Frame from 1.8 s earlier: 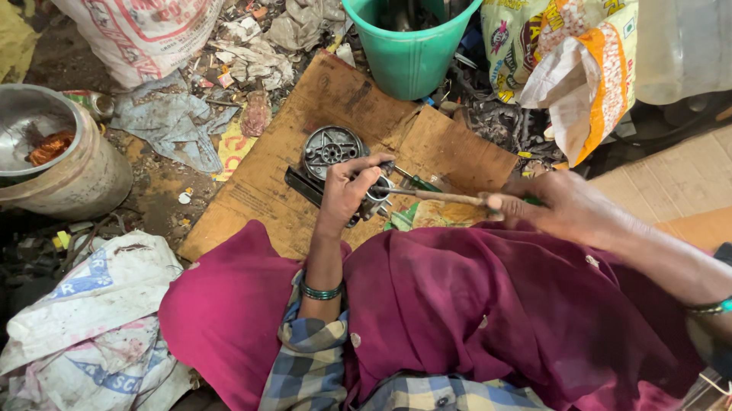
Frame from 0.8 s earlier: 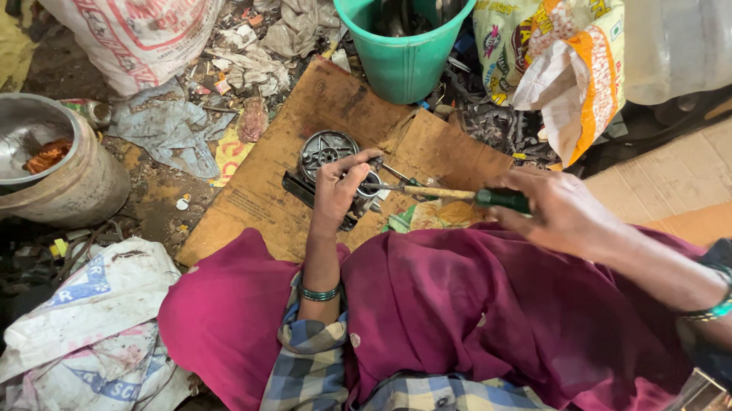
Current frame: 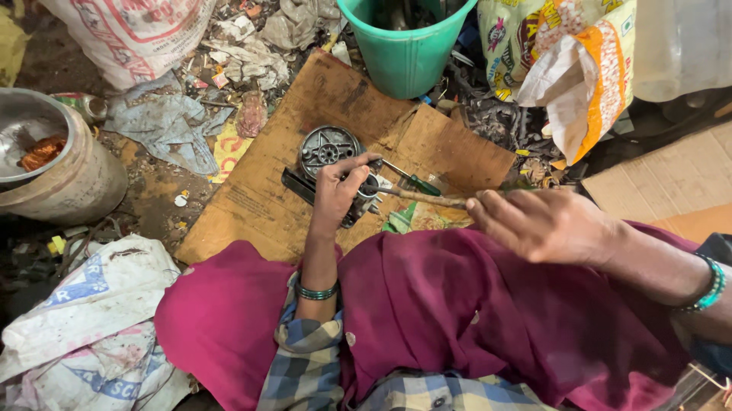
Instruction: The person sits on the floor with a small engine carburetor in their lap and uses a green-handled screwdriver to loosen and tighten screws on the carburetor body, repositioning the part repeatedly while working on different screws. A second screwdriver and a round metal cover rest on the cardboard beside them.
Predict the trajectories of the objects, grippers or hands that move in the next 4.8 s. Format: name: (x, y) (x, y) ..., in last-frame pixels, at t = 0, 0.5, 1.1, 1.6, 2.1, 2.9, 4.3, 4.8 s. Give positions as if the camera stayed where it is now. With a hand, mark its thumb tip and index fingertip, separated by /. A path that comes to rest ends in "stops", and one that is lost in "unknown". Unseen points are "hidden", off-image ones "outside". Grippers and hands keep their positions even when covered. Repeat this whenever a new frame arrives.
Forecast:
small metal carburetor: (364, 192) (348, 199) (351, 199) (366, 188) (364, 191) (363, 181) (427, 176) (425, 173)
long green-handled screwdriver with tan-wrapped shaft: (446, 201) (429, 211) (438, 189) (449, 205) (443, 190) (465, 157) (440, 138) (443, 140)
left hand: (363, 168)/(376, 158) (350, 174)/(361, 160) (352, 170)/(362, 156) (364, 162)/(378, 152) (363, 164)/(377, 155) (351, 155)/(369, 134) (424, 158)/(415, 119) (423, 152)/(402, 117)
right hand: (501, 219)/(475, 197) (462, 215)/(472, 227) (482, 208)/(489, 191) (489, 226)/(476, 207) (497, 216)/(471, 186) (501, 193)/(500, 164) (448, 179)/(435, 164) (450, 181)/(439, 165)

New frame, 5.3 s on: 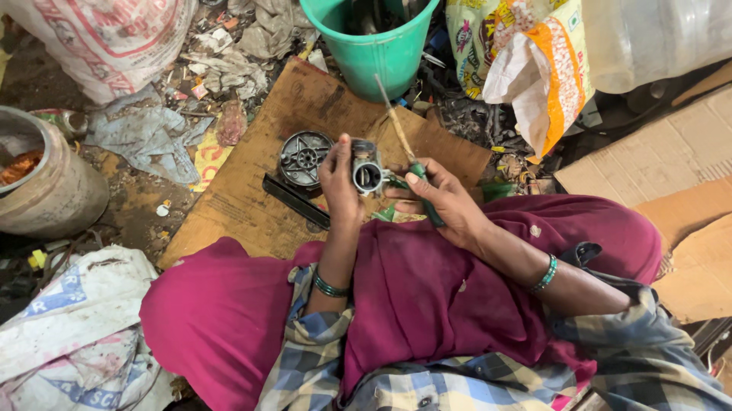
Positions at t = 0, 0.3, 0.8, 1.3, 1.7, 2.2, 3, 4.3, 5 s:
small metal carburetor: (365, 169) (340, 158) (342, 156) (345, 157) (355, 161) (362, 163) (327, 150) stops
long green-handled screwdriver with tan-wrapped shaft: (406, 146) (402, 165) (399, 149) (361, 217) (359, 263) (359, 262) (455, 165) (399, 170) (413, 157)
left hand: (342, 140)/(358, 143) (311, 139)/(325, 138) (318, 143)/(333, 138) (315, 137)/(346, 140) (316, 130)/(351, 126) (328, 133)/(354, 128) (283, 135)/(304, 121) (294, 127)/(320, 131) (287, 127)/(314, 128)
right hand: (413, 177)/(406, 171) (415, 189)/(409, 171) (423, 187)/(421, 153) (421, 213)/(398, 195) (417, 239)/(391, 237) (414, 242)/(391, 238) (503, 170)/(505, 155) (445, 196)/(440, 167) (448, 194)/(449, 167)

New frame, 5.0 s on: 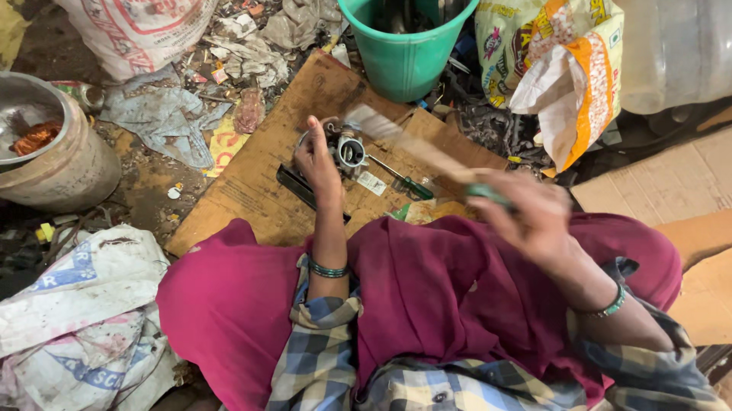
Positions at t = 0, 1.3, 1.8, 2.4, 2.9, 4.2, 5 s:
long green-handled screwdriver with tan-wrapped shaft: (440, 161) (438, 186) (437, 185) (421, 201) (428, 187) (438, 185) (429, 180)
left hand: (310, 120)/(335, 123) (307, 126)/(334, 116) (313, 128)/(332, 120) (320, 132)/(333, 130) (303, 126)/(330, 125) (305, 127)/(333, 120) (308, 123)/(337, 119)
right hand: (472, 201)/(477, 174) (475, 208)/(477, 180) (471, 210)/(472, 182) (452, 229)/(450, 201) (456, 214)/(461, 184) (472, 212)/(474, 183) (462, 207)/(466, 178)

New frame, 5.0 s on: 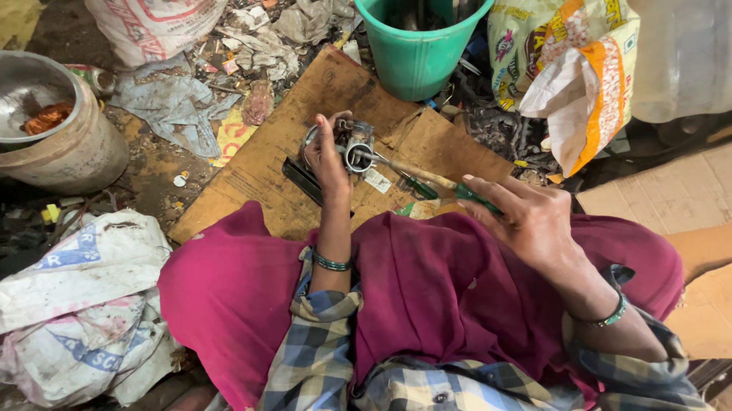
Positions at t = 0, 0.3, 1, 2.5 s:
small metal carburetor: (357, 148) (354, 147) (360, 157) (362, 169)
long green-handled screwdriver with tan-wrapped shaft: (435, 178) (452, 169) (425, 185) (431, 142)
left hand: (317, 117)/(346, 114) (314, 118)/(344, 114) (332, 116)/(368, 131) (349, 123)/(388, 142)
right hand: (466, 207)/(472, 177) (480, 202)/(492, 174) (459, 211)/(473, 182) (449, 184)/(465, 167)

